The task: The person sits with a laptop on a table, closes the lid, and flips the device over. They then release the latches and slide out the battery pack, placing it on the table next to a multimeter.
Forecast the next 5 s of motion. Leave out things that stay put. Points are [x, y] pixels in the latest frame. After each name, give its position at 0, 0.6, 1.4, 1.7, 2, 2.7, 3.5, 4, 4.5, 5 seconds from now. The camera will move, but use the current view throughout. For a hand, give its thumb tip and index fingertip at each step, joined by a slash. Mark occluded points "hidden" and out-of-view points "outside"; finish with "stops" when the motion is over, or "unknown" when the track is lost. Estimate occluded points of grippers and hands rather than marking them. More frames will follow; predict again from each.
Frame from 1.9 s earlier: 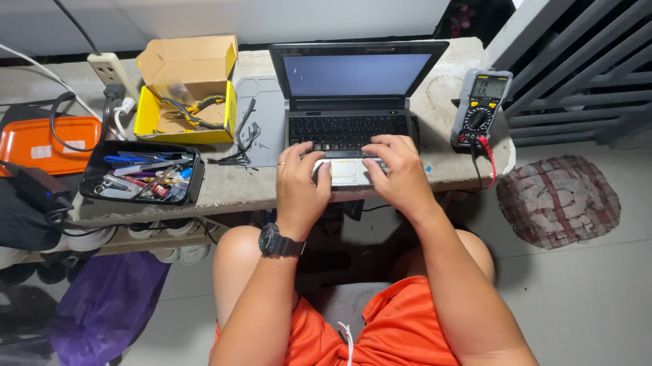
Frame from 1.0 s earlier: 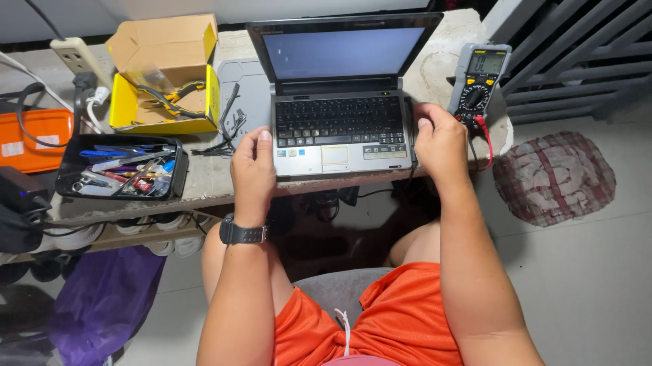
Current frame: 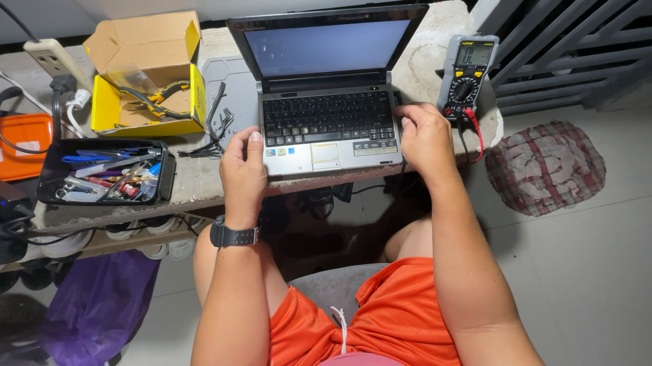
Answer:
black charger cable with plug: [401, 153] [401, 153] [401, 153] [406, 162] [413, 164] [413, 165] [413, 164] [408, 159] [401, 160] [401, 162]
left hand: [251, 135]/[255, 128] [252, 138]/[256, 128] [259, 140]/[260, 130] [265, 143]/[262, 131] [267, 148]/[262, 134] [279, 151]/[271, 132] [280, 151]/[271, 133] [274, 153]/[270, 134] [271, 149]/[269, 130] [270, 149]/[270, 130]
right hand: [407, 117]/[395, 111] [405, 117]/[394, 110] [403, 114]/[397, 102] [405, 107]/[398, 92] [398, 103]/[391, 92] [394, 100]/[388, 92] [394, 98]/[388, 94] [396, 96]/[391, 93] stops

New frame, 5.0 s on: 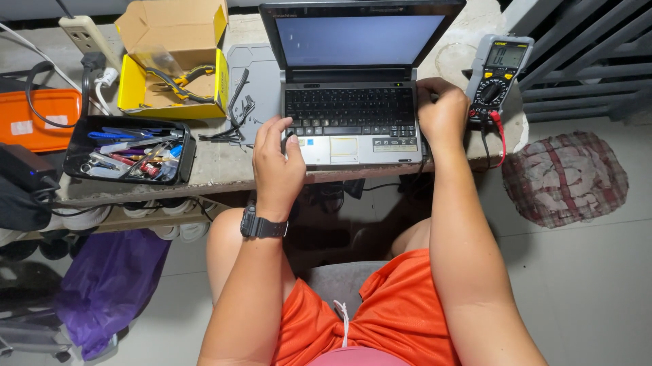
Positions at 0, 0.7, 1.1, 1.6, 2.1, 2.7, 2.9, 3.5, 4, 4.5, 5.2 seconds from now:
black charger cable with plug: [423, 158] [426, 158] [428, 156] [426, 156] [426, 158] [427, 157] [426, 155] [425, 158] [422, 162] [450, 289] [410, 252]
left hand: [290, 137]/[291, 118] [311, 143]/[313, 127] [396, 196]/[396, 160] [383, 182]/[375, 155] [367, 139]/[342, 118] [361, 142]/[341, 118] [357, 144]/[338, 120] [357, 145]/[337, 119] [330, 140]/[327, 122] [328, 150]/[330, 137] [331, 150]/[328, 140]
right hand: [424, 90]/[417, 85] [423, 90]/[418, 85] [423, 89]/[419, 83] [426, 91]/[417, 86] [426, 89]/[417, 86] [427, 88]/[419, 85] [427, 88]/[419, 81] [431, 92]/[418, 84] [444, 102]/[443, 85] [571, 207]/[586, 184] [495, 198]/[492, 181]

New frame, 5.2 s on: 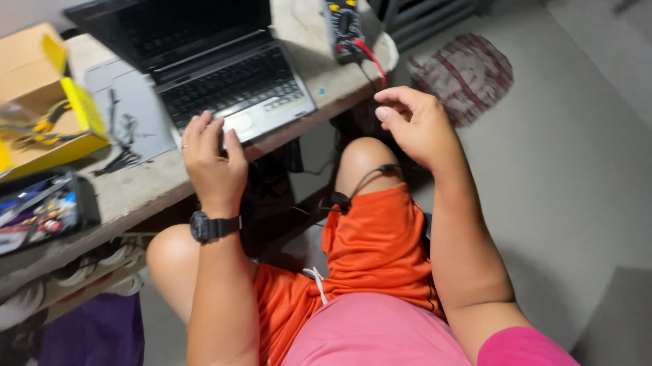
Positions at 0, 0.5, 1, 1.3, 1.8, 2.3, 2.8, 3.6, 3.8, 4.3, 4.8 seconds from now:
small black laptop: [219, 63] [221, 66] [236, 84] [239, 93] [234, 87] [116, 22] [152, 83] [200, 84] [214, 91] [239, 100] [247, 107]
black laptop battery pack: hidden hidden [194, 50] [194, 50] [194, 44] [179, 33] [158, 17] [196, 20] [190, 24] [189, 53] [202, 55]
left hand: [230, 130]/[222, 122] [242, 141]/[175, 106] [151, 134]/[148, 124] [157, 133]/[158, 128] [230, 118]/[185, 106] [179, 116]/[116, 81] [165, 138]/[150, 120] [231, 140]/[227, 117] [204, 163]/[207, 129] [159, 111]/[139, 98] [163, 105]/[138, 96]
right hand: [384, 111]/[376, 98] outside [225, 105]/[213, 88] [246, 138]/[239, 123] [260, 63]/[269, 43] [104, 50]/outside [239, 62]/[223, 40] [268, 61]/[269, 65] [265, 43]/[266, 52] [235, 37]/[242, 32] [273, 49]/[277, 49]

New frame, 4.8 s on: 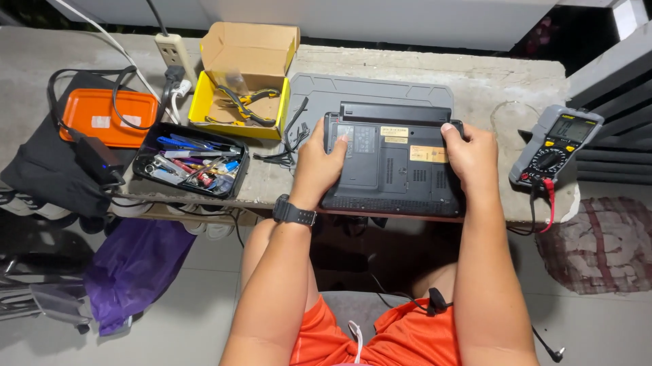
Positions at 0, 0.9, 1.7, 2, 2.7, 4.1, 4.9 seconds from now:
left hand: [342, 137]/[324, 116] [359, 142]/[327, 122] [359, 147]/[323, 130] [358, 147]/[324, 131] [362, 149]/[325, 130] [390, 127]/[385, 112] [389, 124]/[382, 114]

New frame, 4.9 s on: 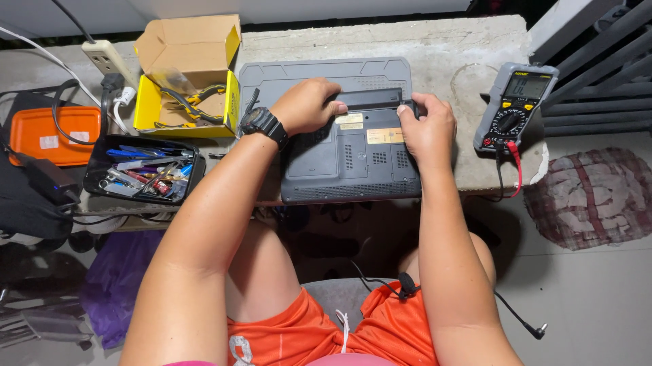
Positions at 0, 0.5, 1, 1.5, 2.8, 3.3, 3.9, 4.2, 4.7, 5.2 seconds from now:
black laptop battery pack: [359, 99] [359, 97] [354, 96] [343, 67] [469, 47] [476, 43] [476, 50] stops
left hand: [347, 105]/[340, 95] [345, 101]/[343, 88] [325, 102]/[324, 85] [319, 75]/[303, 89] [445, 53]/[435, 41] [435, 54]/[430, 31] [354, 168]/[355, 153] [308, 146]/[303, 131] [307, 141]/[293, 121] [324, 159]/[298, 121]
right hand: [402, 110]/[413, 98] [402, 110]/[414, 97] [403, 107]/[412, 93] [405, 108]/[414, 95] [388, 106]/[401, 95] [387, 106]/[399, 95] [391, 112]/[408, 97] [386, 112]/[400, 92] [363, 151]/[371, 109] [388, 130]/[411, 99]

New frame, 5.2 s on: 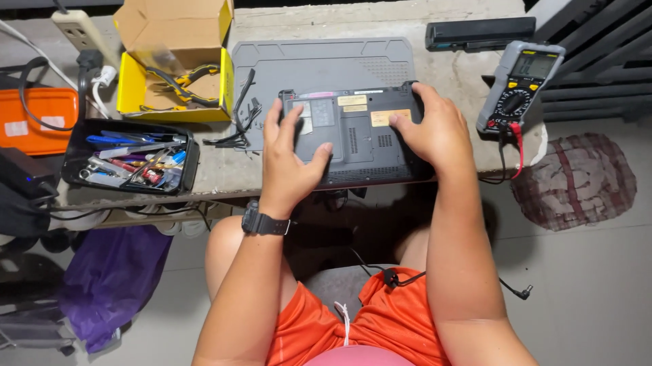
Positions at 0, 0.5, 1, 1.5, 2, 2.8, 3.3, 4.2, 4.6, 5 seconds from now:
small black laptop: [354, 136] [373, 124] [350, 80] [335, 111] [344, 154] [344, 156] [344, 158] [341, 163] [341, 157] [340, 163]
left hand: [329, 148]/[301, 108] [281, 129]/[265, 102] [245, 99]/[275, 81] [248, 94]/[284, 80] [271, 106]/[301, 103] [281, 109]/[308, 116] [280, 109]/[308, 116] [281, 106]/[309, 115] [277, 106]/[305, 111] [278, 106]/[306, 107]
right hand: [394, 118]/[416, 86] [439, 82]/[438, 63] [421, 106]/[432, 65] [431, 129]/[389, 113] [403, 112]/[388, 120] [396, 123]/[385, 125] [394, 125]/[385, 128] [391, 136]/[387, 141] [392, 128]/[384, 133] [392, 127]/[383, 131]

